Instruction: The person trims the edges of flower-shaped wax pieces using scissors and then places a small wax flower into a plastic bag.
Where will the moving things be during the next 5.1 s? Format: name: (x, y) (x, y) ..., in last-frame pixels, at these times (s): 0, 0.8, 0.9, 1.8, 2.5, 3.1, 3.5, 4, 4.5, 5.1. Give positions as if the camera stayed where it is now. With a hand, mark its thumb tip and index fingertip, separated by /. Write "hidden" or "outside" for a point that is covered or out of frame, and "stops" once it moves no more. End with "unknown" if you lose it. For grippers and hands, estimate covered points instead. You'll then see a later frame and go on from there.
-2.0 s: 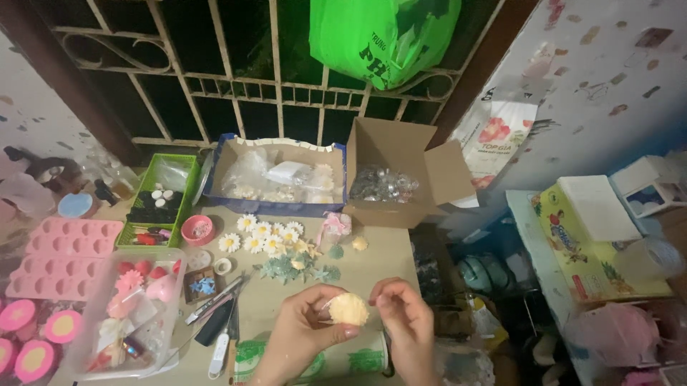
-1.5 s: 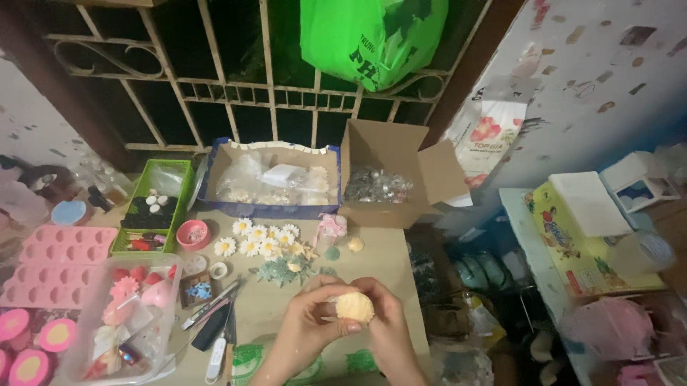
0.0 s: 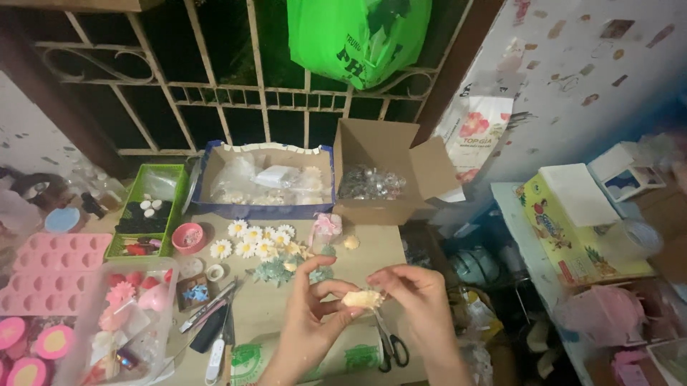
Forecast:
yellow wax shell: (362, 299) (356, 297) (355, 298) (340, 296) (367, 242) stops
green wax shell: (328, 251) (328, 251) (328, 251) (328, 251) (328, 251) (328, 251) (328, 251) (328, 251) (326, 247) (335, 275)
roll of plastic wrap: (311, 359) (311, 359) (311, 359) (311, 359) (311, 359) (309, 353) (308, 357) (302, 347) (297, 340) (304, 337)
left hand: (357, 309)/(332, 260) (355, 309)/(361, 286) (353, 308)/(358, 288) (336, 295)/(336, 285) (224, 338)/(230, 341) (348, 322)/(346, 319) (354, 318)/(351, 316) (345, 308)/(346, 303) (342, 317)/(345, 305) (342, 292)/(350, 278)
right hand: (382, 276)/(373, 280) (366, 274)/(355, 279) (366, 273)/(356, 278) (359, 296)/(349, 288) (373, 248)/(379, 247) (376, 336)/(369, 335) (375, 338)/(367, 332) (367, 316)/(368, 317) (315, 250)/(333, 243) (344, 297)/(338, 290)

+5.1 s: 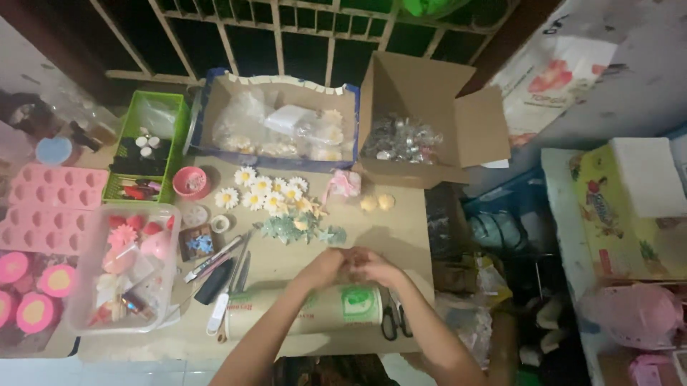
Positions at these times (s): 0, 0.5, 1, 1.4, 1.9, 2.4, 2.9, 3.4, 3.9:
green wax shell: (344, 241) (351, 276) (353, 283) (353, 281) (356, 279) (356, 274) (355, 275) (357, 274) (354, 266)
black-handled scissors: (394, 311) (394, 311) (394, 311) (394, 311) (394, 311) (394, 311) (397, 315) (420, 309) (404, 309)
left hand: (350, 268)/(362, 253) (346, 259)/(348, 256) (345, 257)/(347, 253) (359, 265)/(364, 272) (353, 268)/(356, 266) (354, 283)/(352, 277) (353, 275)/(352, 274) (351, 281)/(352, 278) (348, 272)/(347, 259)
right hand: (352, 266)/(346, 255) (369, 256)/(349, 261) (347, 299)/(348, 271) (347, 293)/(350, 264) (349, 290)/(351, 271) (356, 286)/(366, 263) (392, 334)/(401, 327) (438, 329)/(441, 293) (428, 328)/(426, 298)

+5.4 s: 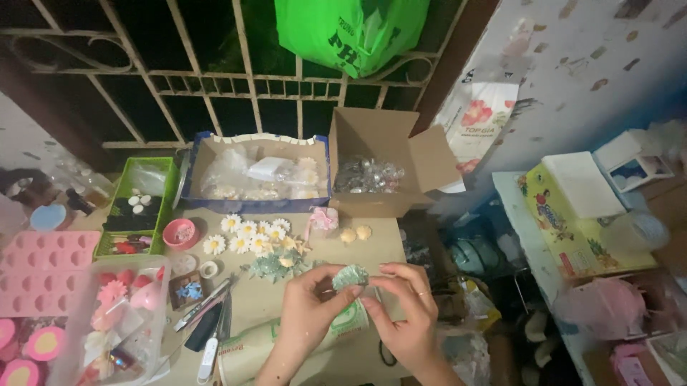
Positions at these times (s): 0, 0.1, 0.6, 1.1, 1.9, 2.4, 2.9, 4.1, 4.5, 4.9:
green wax shell: (350, 279) (349, 280) (342, 283) (343, 277) (342, 298) (346, 299) (362, 321) (346, 299) stops
left hand: (356, 290)/(355, 276) (354, 290)/(351, 276) (348, 293)/(342, 275) (346, 292)/(347, 280) (337, 305)/(343, 295) (345, 307)/(345, 299) (358, 336)/(361, 331) (354, 308)/(342, 295) stops
right hand: (368, 295)/(379, 277) (362, 292)/(374, 278) (366, 273)/(374, 272) (373, 278)/(366, 273) (370, 309)/(373, 307) (365, 294)/(370, 289) (374, 315)/(383, 306) (377, 306)/(381, 289) (377, 291)/(381, 276) (383, 274)/(390, 270)

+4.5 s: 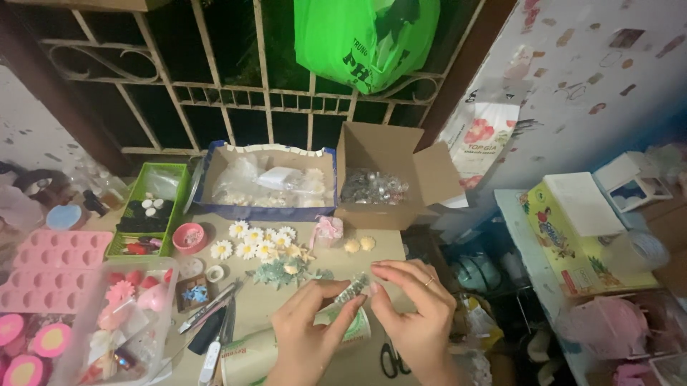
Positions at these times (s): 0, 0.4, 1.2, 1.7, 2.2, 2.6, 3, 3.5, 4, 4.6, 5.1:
green wax shell: (352, 289) (349, 289) (347, 283) (349, 285) (351, 290) (356, 296) (354, 282) (353, 293) (350, 313) (349, 313) (370, 264)
left hand: (358, 300)/(345, 287) (353, 299)/(344, 285) (349, 300)/(342, 282) (350, 301)/(347, 280) (354, 306)/(334, 255) (362, 312)/(351, 254) (354, 296)/(316, 241) (350, 309)/(333, 258) (342, 330)/(355, 268) (345, 317)/(343, 303) (337, 291)/(320, 275)
right hand: (378, 283)/(381, 268) (383, 268)/(390, 263) (373, 264)/(370, 264) (356, 279)/(348, 273) (360, 290)/(348, 282) (370, 296)/(370, 284) (368, 294)/(374, 262) (369, 267)/(368, 266) (361, 296)/(348, 288) (358, 322)/(346, 327) (381, 264)/(378, 259)

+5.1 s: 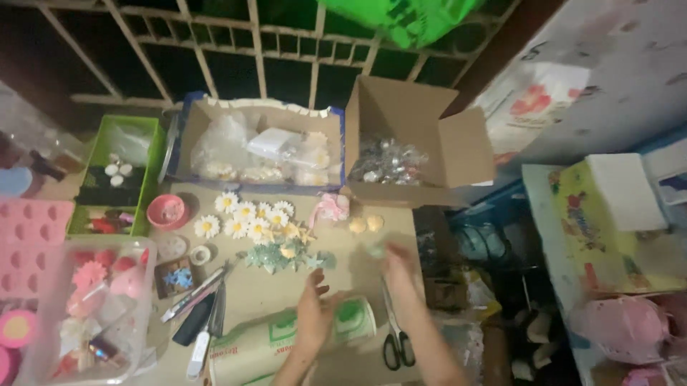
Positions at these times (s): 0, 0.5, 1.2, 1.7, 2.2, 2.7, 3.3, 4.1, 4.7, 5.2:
green wax shell: (377, 251) (391, 231) stops
roll of plastic wrap: (292, 341) (292, 341) (315, 337) (316, 343) (316, 350) (315, 345) (310, 341) (310, 339) (300, 336) (300, 334)
left hand: (339, 291)/(320, 271) (201, 354)/(204, 355) (249, 364)/(239, 359) (241, 342)/(243, 346) (307, 324)/(304, 311) (304, 313)/(304, 311) (302, 314)/(303, 312) (303, 312)/(304, 309) stops
right hand: (390, 255)/(386, 247) (376, 270)/(378, 290) (321, 332)/(322, 306) (306, 313)/(306, 312) (308, 310)/(309, 308) (331, 272)/(334, 250) (325, 250)/(325, 233) (308, 251)/(302, 237) (290, 222)/(292, 214) (275, 235)/(276, 228)

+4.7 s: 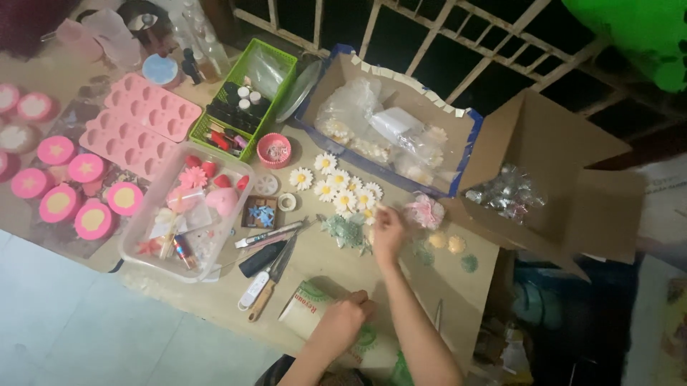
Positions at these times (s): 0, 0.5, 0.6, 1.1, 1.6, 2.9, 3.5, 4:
roll of plastic wrap: (349, 338) (348, 334) (348, 332) (348, 331) (355, 326) (369, 351) stops
white wax daisy: hidden (364, 197) (364, 197) (365, 194) (368, 207) (365, 300) (366, 314) (366, 303)
left hand: (363, 319)/(365, 315) (364, 315)/(365, 312) (364, 315)/(366, 312) (364, 313)/(369, 310) (369, 312)/(375, 311) (376, 288)/(379, 287) (367, 274)/(371, 269) (365, 294)/(366, 293)
right hand: (378, 214)/(381, 206) (357, 220)/(361, 213) (363, 224)/(367, 219) (358, 193)/(373, 184) (368, 213)/(370, 207) (379, 298)/(367, 292) (359, 326)/(380, 294) (362, 308)/(365, 299)

